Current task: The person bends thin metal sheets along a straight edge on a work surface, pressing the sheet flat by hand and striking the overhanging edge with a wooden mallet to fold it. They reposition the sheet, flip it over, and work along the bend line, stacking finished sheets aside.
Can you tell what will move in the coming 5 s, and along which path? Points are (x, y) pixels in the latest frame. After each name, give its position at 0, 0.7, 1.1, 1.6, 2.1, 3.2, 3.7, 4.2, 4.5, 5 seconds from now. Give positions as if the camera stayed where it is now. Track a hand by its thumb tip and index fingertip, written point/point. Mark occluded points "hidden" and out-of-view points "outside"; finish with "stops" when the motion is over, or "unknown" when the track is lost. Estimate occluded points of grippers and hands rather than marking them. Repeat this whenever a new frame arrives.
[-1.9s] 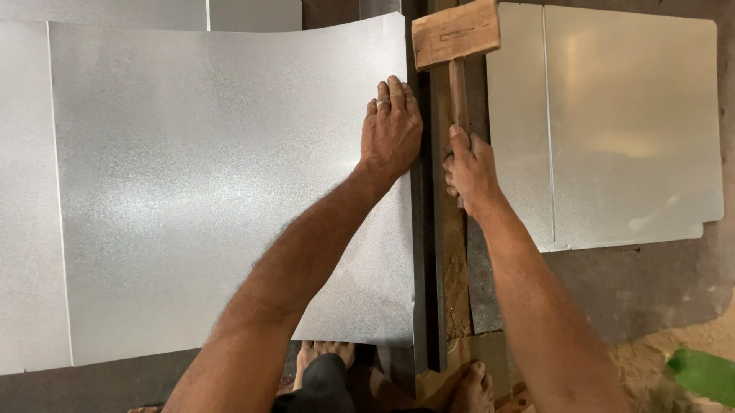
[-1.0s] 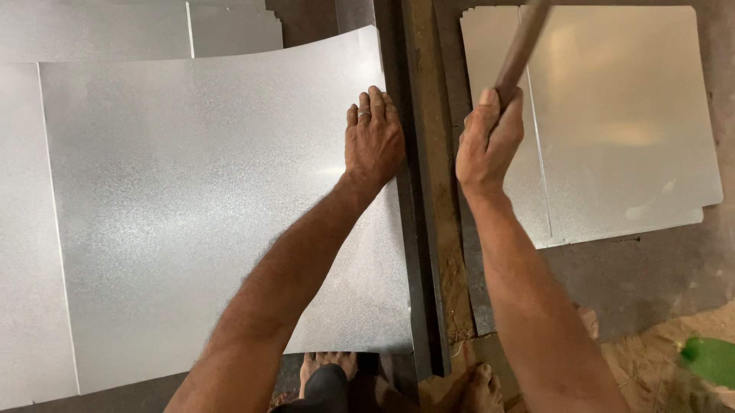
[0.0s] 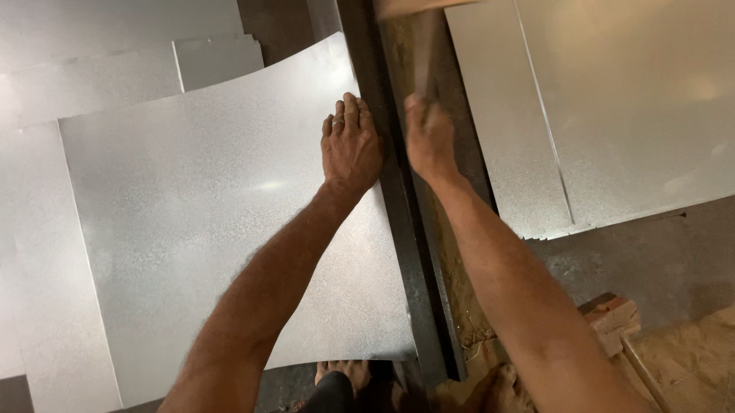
wooden mallet with narrow head: (423, 6) (383, 89) (436, 139) (456, 186) (432, 197) (475, 232) (466, 111) (466, 87) (475, 84) (436, 96)
left hand: (370, 131)/(359, 99) (391, 257)/(368, 172) (388, 248)/(365, 165) (382, 247)/(358, 166) (380, 244)/(360, 166) (382, 234)/(379, 168) (387, 240)/(368, 154) (390, 243)/(370, 156) (390, 243)/(371, 157) (383, 242)/(366, 160)
right hand: (414, 99)/(421, 118) (419, 134)/(428, 143) (428, 167)/(440, 166) (442, 232)/(447, 239) (456, 282)/(463, 289) (480, 305)/(488, 317) (462, 143)/(453, 133) (434, 122)/(423, 148) (433, 112)/(421, 138) (449, 162)/(437, 173)

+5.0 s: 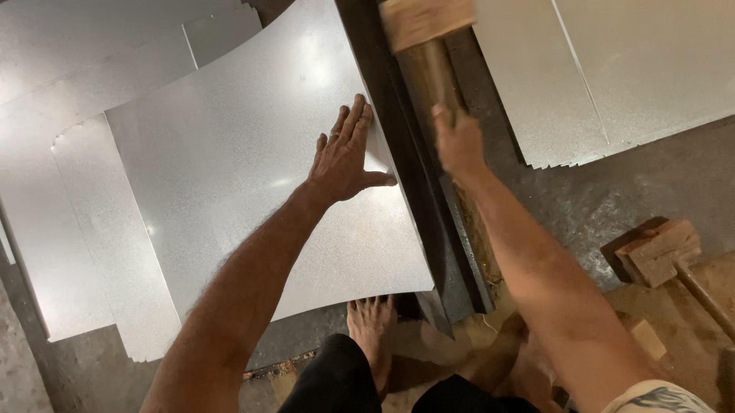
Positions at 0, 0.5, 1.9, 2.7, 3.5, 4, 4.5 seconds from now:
wooden mallet with narrow head: (427, 21) (394, 22) (552, 86) (425, 144) (578, 139) (474, 161) (632, 186)
left hand: (395, 187)/(368, 105) (394, 185)/(367, 105) (390, 182)/(364, 104) (387, 181)/(361, 103) (386, 179)/(384, 124) (383, 178)/(384, 132) (386, 197)/(391, 148)
right hand: (451, 92)/(442, 107) (435, 85)/(428, 104) (498, 171)/(482, 190) (491, 216)/(493, 216) (520, 215)/(511, 223) (497, 248)/(491, 257) (563, 241)/(542, 252)

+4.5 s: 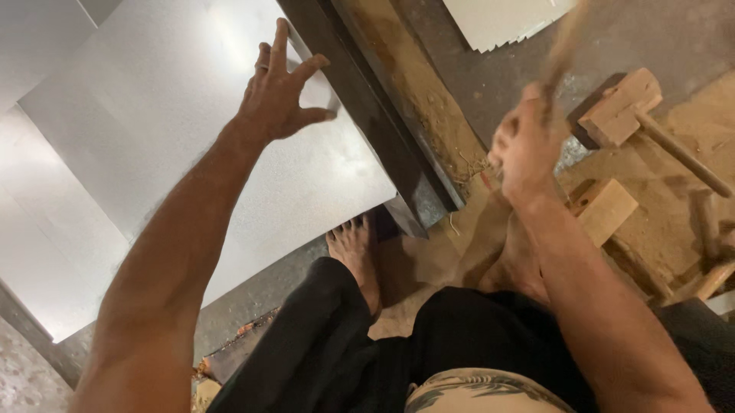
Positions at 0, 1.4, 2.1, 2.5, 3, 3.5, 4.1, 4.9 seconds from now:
thin galvanized metal sheet: (172, 143) (177, 147) (38, 29) outside (60, 179) stops
wooden mallet with narrow head: (572, 29) (493, 111) (539, 99) (540, 103) (552, 112) stops
left hand: (334, 119)/(325, 63) (357, 154)/(351, 97) outside/(34, 176) (112, 210)/(96, 222) (249, 257)/(231, 250) (166, 294)/(163, 296) (144, 291)/(157, 282) (362, 232)/(361, 214)
right hand: (512, 109)/(496, 129) (511, 214)/(515, 219) (547, 163)/(562, 166) (535, 142)/(544, 143) (471, 137)/(467, 131) (237, 165)/(248, 156) (279, 180)/(285, 182) (501, 52)/(484, 58)

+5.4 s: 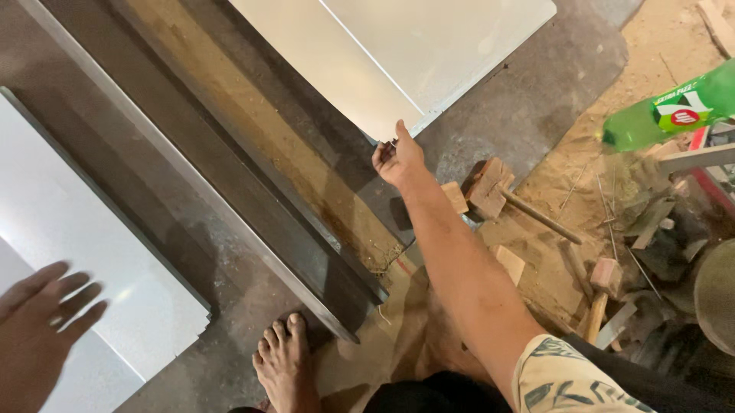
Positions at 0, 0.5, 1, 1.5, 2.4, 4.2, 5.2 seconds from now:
thin galvanized metal sheet: (396, 46) (333, 83) (189, 208) (203, 197) (212, 177) hidden (259, 155)
wooden mallet with thick pale head: (509, 264) (509, 264) (509, 264) (509, 264) (509, 264) (499, 272) (94, 23)
left hand: (294, 335)/(288, 315) (187, 140)/(200, 159) (14, 342)/(39, 344) (134, 375)/(144, 380) (38, 303)/(56, 311) unknown
right hand: (397, 112)/(387, 127) (280, 229)/(277, 236) (372, 210)/(371, 203) (414, 157)/(434, 148) (468, 121)/(467, 116) (519, 296)/(515, 275) (134, 36)/(166, 40)

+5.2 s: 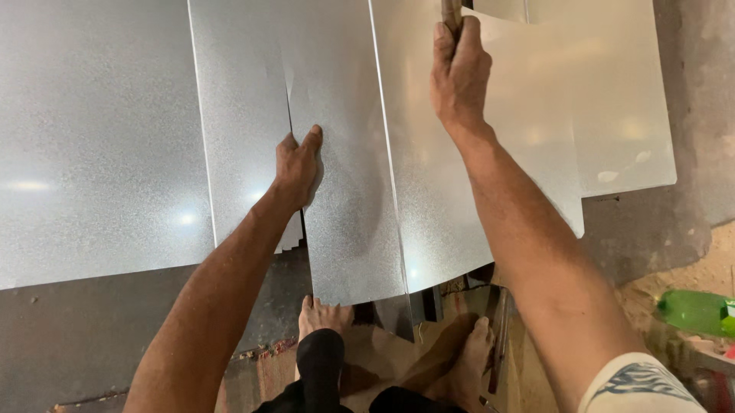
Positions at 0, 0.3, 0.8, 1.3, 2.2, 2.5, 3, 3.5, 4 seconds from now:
thin galvanized metal sheet: (431, 155) (425, 151) (424, 152) (423, 151) (429, 192) (429, 193) (414, 210) (413, 167) (344, 147)
wooden mallet with thick pale head: (451, 9) outside (404, 13) (421, 63) (457, 178) (450, 206) (480, 255) (450, 280) (553, 282)
left hand: (316, 128)/(317, 144) (316, 130)/(316, 148) (317, 129)/(317, 143) (315, 131)/(318, 140) (312, 133)/(309, 137) (312, 132)/(310, 151) (308, 137)/(306, 158) (309, 133)/(305, 143) (242, 131)/(238, 152)
right hand: (437, 25)/(445, 39) (406, 22)/(416, 34) (422, 81)/(426, 91) (428, 143)/(431, 153) (440, 250)/(447, 255) (440, 279)/(449, 280) (449, 323)/(458, 317) (458, 348)/(468, 344) (522, 314)/(530, 317)

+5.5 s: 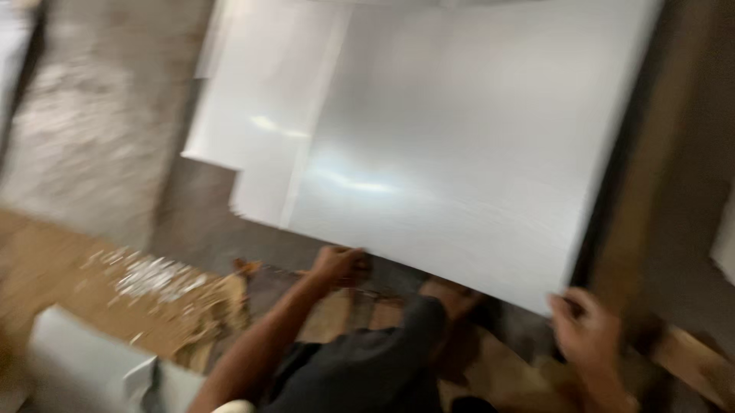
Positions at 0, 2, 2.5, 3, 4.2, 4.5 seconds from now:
thin galvanized metal sheet: (431, 149) hidden hidden hidden (408, 134) (413, 132)
wooden mallet with narrow head: hidden (581, 317) outside (608, 322) outside outside
right hand: (555, 291)/(560, 293) outside outside/(648, 409) (589, 408)/outside (734, 140)/(704, 164) (692, 91)/(674, 118)

